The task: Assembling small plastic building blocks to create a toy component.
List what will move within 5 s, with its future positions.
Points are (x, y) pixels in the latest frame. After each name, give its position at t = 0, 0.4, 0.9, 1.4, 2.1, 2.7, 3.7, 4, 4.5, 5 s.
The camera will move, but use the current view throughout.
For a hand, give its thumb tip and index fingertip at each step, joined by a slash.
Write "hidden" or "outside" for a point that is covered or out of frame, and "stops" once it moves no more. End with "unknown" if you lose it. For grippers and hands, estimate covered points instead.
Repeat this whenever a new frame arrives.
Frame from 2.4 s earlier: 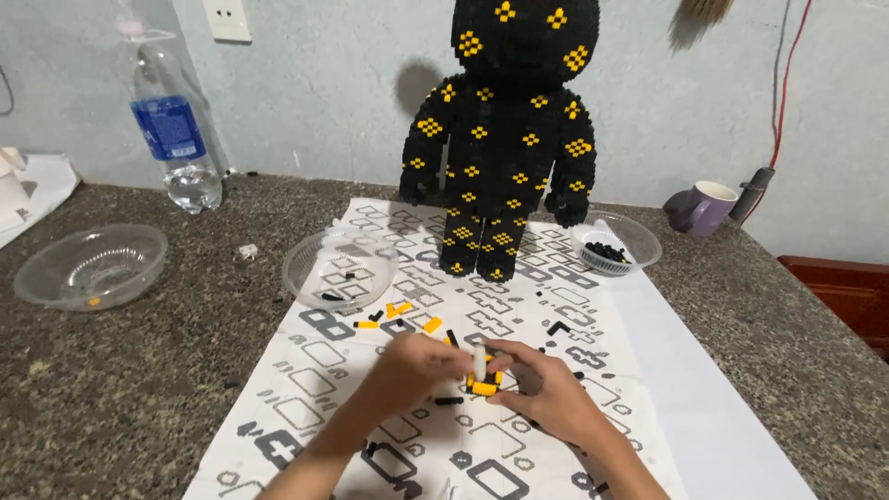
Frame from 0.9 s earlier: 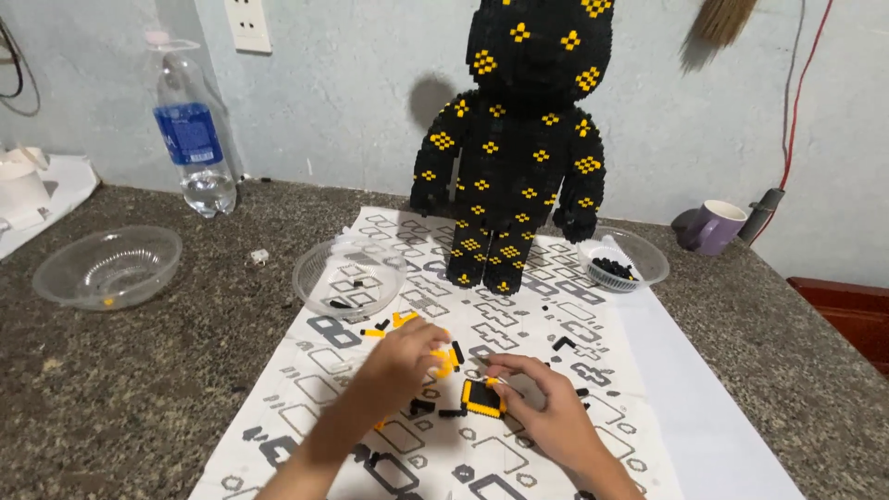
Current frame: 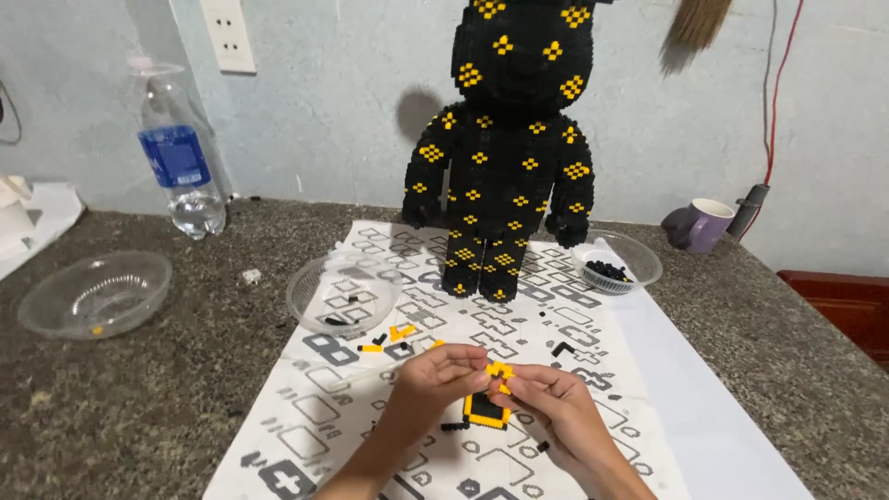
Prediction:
yellow ring-shaped block cluster: (499, 376) (497, 375) (502, 374) (510, 362) (528, 366) stops
left hand: (481, 375)/(483, 357) (479, 371)/(481, 355) (499, 392)/(505, 377) (496, 372)/(494, 366) (487, 402)/(489, 398) (489, 416)/(488, 410) (483, 416)/(487, 407) (485, 416)/(487, 406) (482, 415)/(484, 407) (477, 412)/(483, 394)
right hand: (516, 381)/(500, 373) (516, 378)/(501, 375) (515, 375)/(498, 374) (526, 363)/(514, 360) (516, 417)/(499, 370) (491, 437)/(480, 370) stops

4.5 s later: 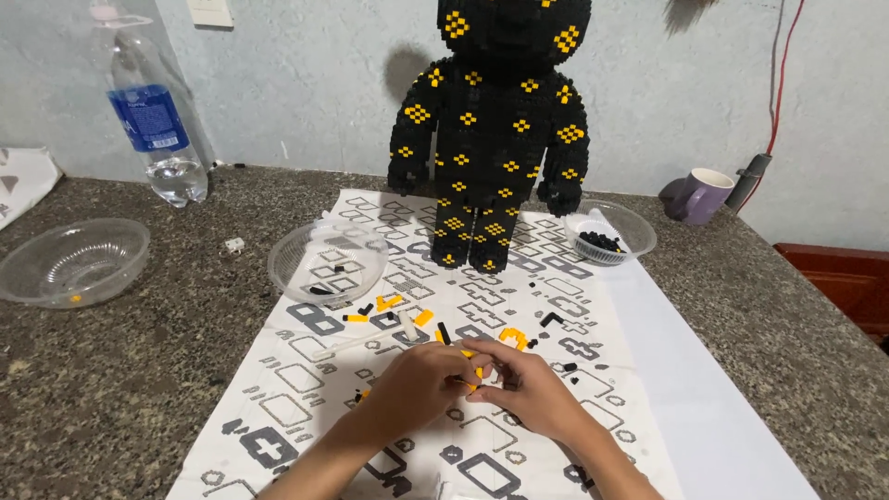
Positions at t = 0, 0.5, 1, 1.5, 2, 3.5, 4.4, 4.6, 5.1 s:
yellow ring-shaped block cluster: (513, 337) (513, 337) (513, 337) (513, 337) (513, 337) (482, 348) (479, 361) (480, 360) (485, 356)
left hand: (466, 386)/(468, 378) (460, 383)/(466, 365) (452, 383)/(457, 371) (401, 328)/(400, 319) (388, 336)/(391, 317) (468, 348)/(474, 334) (471, 351)/(481, 340) stops
right hand: (468, 404)/(462, 343) (469, 404)/(465, 342) (480, 396)/(466, 349) (478, 399)/(462, 355) (476, 397)/(461, 357) (478, 373)/(486, 319) (492, 354)/(488, 326) (494, 353)/(488, 324) (499, 349)/(493, 323)

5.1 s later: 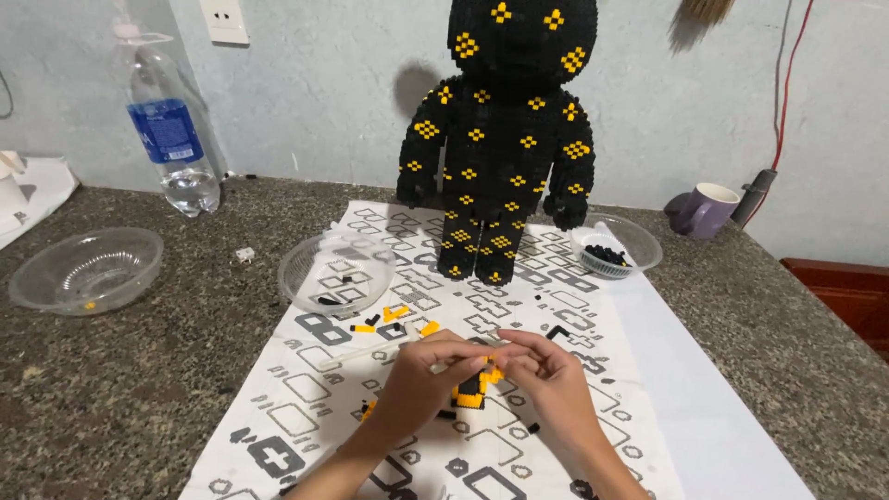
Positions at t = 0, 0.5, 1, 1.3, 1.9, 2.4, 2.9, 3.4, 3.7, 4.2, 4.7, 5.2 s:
yellow ring-shaped block cluster: (492, 369) (515, 361) (524, 349) stops
left hand: (478, 363)/(488, 352) (461, 369)/(466, 358) (459, 396)/(465, 390) (460, 399)/(465, 392) (464, 399)/(466, 390) (470, 399)/(471, 389) (464, 399)/(465, 396) stops
right hand: (506, 362)/(500, 336) (519, 355)/(517, 338) (479, 414)/(472, 374) (476, 411)/(470, 357) stops

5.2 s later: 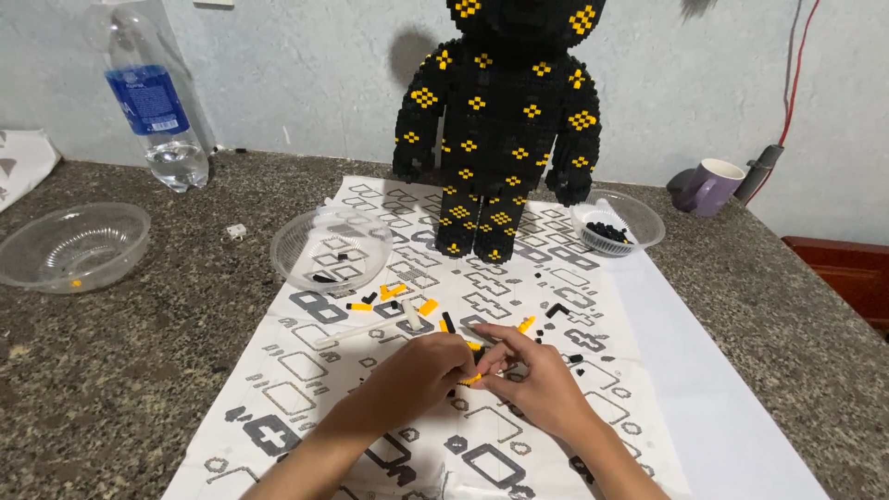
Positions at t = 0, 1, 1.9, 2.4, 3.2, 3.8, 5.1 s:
small white plastic hammer: (379, 326) (413, 324) (466, 346) (469, 359) (468, 351) (480, 356) (469, 360)
left hand: (464, 374)/(462, 371) (439, 333)/(438, 323) (451, 354)/(458, 354) (456, 364)/(467, 355) (454, 346)/(461, 351) (470, 359)/(473, 355) (459, 357)/(468, 351)

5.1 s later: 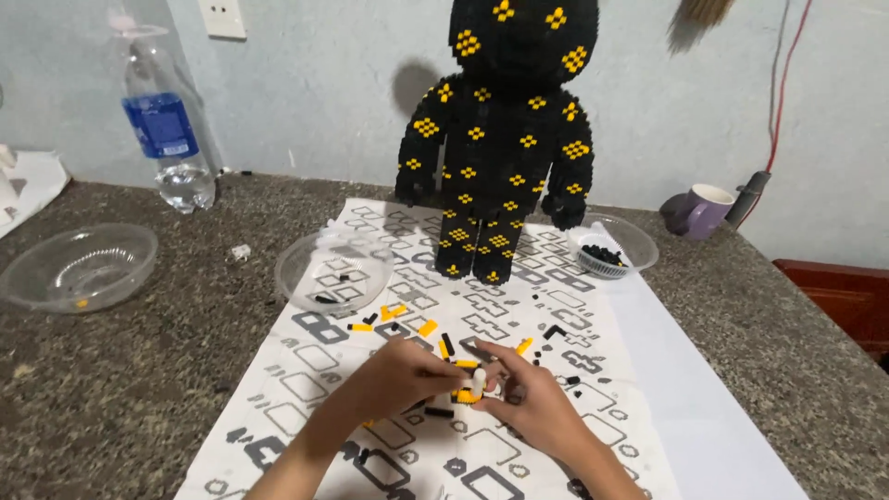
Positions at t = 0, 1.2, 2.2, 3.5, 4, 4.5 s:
small white plastic hammer: (469, 381) (468, 382) (475, 371) (410, 346) (395, 352) (375, 360)
yellow ring-shaped block cluster: (524, 346) (524, 346) (524, 346) (524, 346) (514, 358) (478, 362)
left hand: (459, 378)/(468, 372) (458, 381)/(468, 370) (462, 374)/(468, 376) (409, 348)/(409, 340) (421, 341)/(420, 334) (466, 365)/(474, 343)
right hand: (480, 411)/(477, 348) (478, 413)/(475, 344) (476, 408)/(479, 338) (532, 350)/(532, 314) (511, 372)/(514, 344) (489, 377)/(489, 338)

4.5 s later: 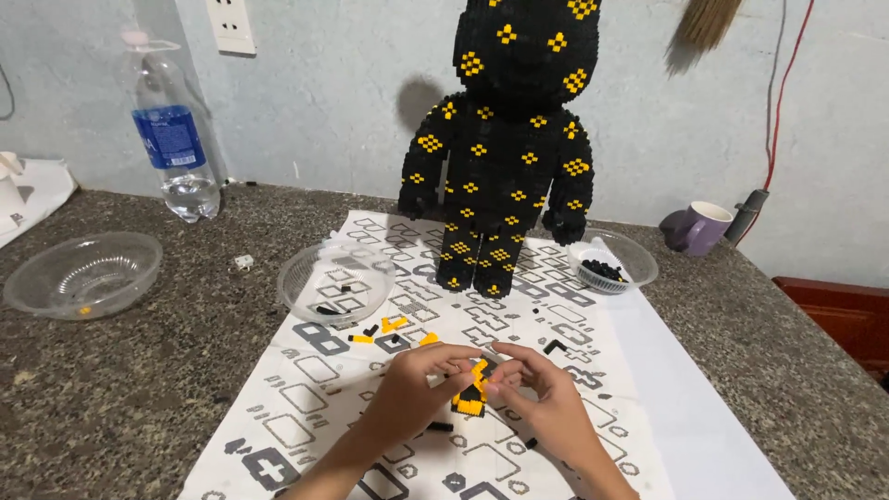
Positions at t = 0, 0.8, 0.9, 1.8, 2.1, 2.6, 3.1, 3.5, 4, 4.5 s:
yellow ring-shaped block cluster: (481, 375) (493, 370) (492, 372) (496, 367) (498, 364) (518, 375) hidden hidden hidden hidden
left hand: (468, 377)/(476, 355) (472, 378)/(478, 370) (473, 379)/(478, 369) (478, 374)/(484, 376) (480, 374)/(484, 375) (463, 376)/(461, 371) (463, 401)/(466, 396) (467, 410)/(463, 402) (463, 410)/(462, 404) (461, 401)/(463, 400)
right hand: (491, 390)/(491, 350) (507, 369)/(502, 342) (506, 373)/(499, 348) (507, 369)/(497, 357) (509, 368)/(497, 355) (522, 374)/(521, 367) (480, 424)/(476, 372) (484, 423)/(476, 360) (483, 420)/(479, 351) (484, 419)/(479, 352)

